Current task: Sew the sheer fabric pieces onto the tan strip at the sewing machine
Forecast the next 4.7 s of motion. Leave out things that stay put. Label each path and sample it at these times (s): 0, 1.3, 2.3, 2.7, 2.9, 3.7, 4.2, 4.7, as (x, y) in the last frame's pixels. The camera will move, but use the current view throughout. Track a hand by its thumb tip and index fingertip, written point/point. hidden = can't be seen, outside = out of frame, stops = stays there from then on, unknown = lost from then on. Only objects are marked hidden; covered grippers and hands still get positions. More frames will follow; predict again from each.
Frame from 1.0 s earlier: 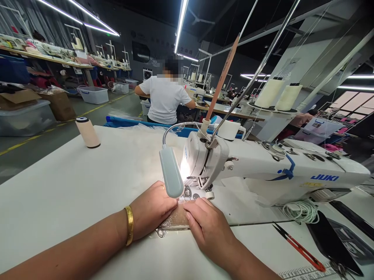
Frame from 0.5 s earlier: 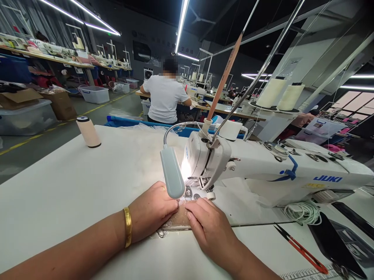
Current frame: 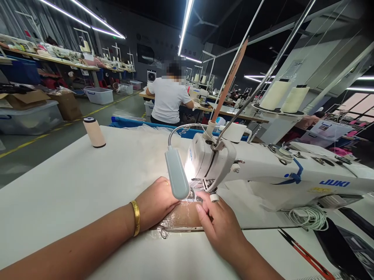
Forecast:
sheer white fabric piece: (180, 215) (175, 204) (186, 264) (177, 263) (179, 255) (172, 248) stops
left hand: (178, 195)/(177, 206) (172, 193)/(180, 193) (174, 240)/(172, 242) (174, 236)/(164, 255) (175, 229)/(168, 245) (171, 225)/(171, 233) (180, 215)/(185, 221) (183, 207)/(186, 215)
right hand: (203, 203)/(194, 199) (244, 205)/(240, 209) (207, 266)/(202, 265) outside/(194, 274) outside (180, 250)/(180, 245) (183, 250)/(182, 252) (181, 252)/(181, 253)

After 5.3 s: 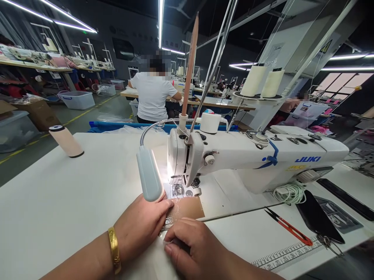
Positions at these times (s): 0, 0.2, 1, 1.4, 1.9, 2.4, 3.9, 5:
sheer white fabric piece: (158, 250) (159, 246) (158, 254) (158, 255) (156, 244) (165, 238) (172, 235) (174, 236)
left hand: (163, 206)/(169, 215) (161, 204)/(154, 223) (174, 206)/(177, 215) (169, 207)/(173, 216) (157, 204)/(157, 217) (166, 212)/(154, 227) (173, 224)/(166, 229) (176, 240)/(171, 234)
right hand: (171, 250)/(171, 253) (173, 248)/(171, 252) (170, 250)/(175, 254) (170, 251)/(173, 253) (170, 248)/(170, 251) (172, 232)/(174, 229) (174, 220)/(178, 205) (179, 210)/(182, 200)

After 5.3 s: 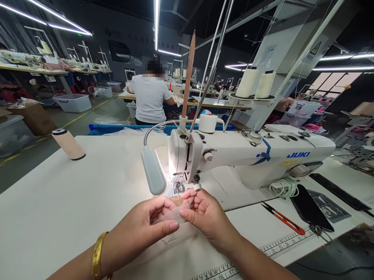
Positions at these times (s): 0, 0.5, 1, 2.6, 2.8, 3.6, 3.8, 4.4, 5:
sheer white fabric piece: (178, 232) (175, 230) (175, 228) (164, 218) (164, 215) (171, 215) stops
left hand: (180, 220)/(172, 222) (177, 214)/(168, 225) (175, 211)/(163, 225) (174, 198)/(163, 194) unknown
right hand: (179, 208)/(182, 199) (180, 205)/(182, 199) (182, 203)/(182, 201) (190, 212)/(176, 215) (191, 214)/(177, 218) (190, 213)/(176, 212) (190, 213)/(176, 213) (187, 212)/(174, 211) (186, 212)/(176, 215)

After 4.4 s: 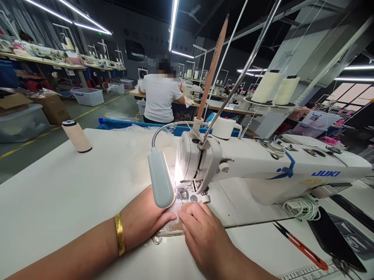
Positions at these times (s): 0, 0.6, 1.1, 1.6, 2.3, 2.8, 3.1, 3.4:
left hand: (175, 212)/(177, 200) (174, 211)/(176, 220) stops

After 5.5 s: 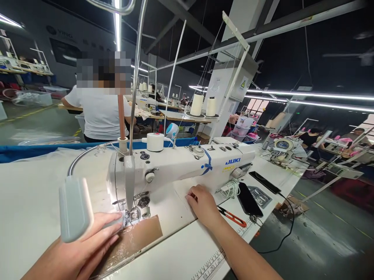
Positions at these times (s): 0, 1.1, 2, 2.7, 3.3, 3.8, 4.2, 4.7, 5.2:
sheer white fabric piece: (117, 241) (141, 260) outside outside outside outside outside (109, 277) (108, 277)
left hand: (112, 241)/(124, 227) (140, 258)/(142, 245) outside (107, 268)/outside outside (111, 264)/outside (115, 255)/(113, 253) (113, 259)/(112, 255) (113, 251)/(101, 278)
right hand: (189, 195)/(188, 199) (152, 259)/(145, 261) outside (146, 261)/(140, 273) (125, 275)/outside outside/(124, 266) (111, 264)/(130, 256) (120, 248)/(132, 250) (120, 247)/(129, 248)

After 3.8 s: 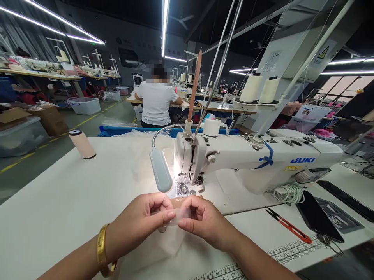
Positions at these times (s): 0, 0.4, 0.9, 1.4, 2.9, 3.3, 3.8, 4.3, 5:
sheer white fabric piece: (172, 229) (175, 225) (177, 222) (177, 222) (170, 261) (171, 222) (170, 219) (174, 223) (174, 221)
left hand: (178, 214)/(168, 222) (181, 208)/(175, 207) (178, 211)/(174, 208) (179, 205)/(170, 220) (168, 227)/(156, 247) (178, 203)/(170, 205) (168, 193)/(166, 201) (173, 211)/(179, 209) (172, 205)/(180, 211)
right hand: (176, 225)/(183, 219) (179, 213)/(188, 214) (185, 205)/(190, 210) (184, 204)/(187, 208) (179, 256)/(189, 261) (188, 222)/(195, 228) (193, 217)/(180, 219) (191, 221)/(176, 223) (195, 217)/(182, 222)

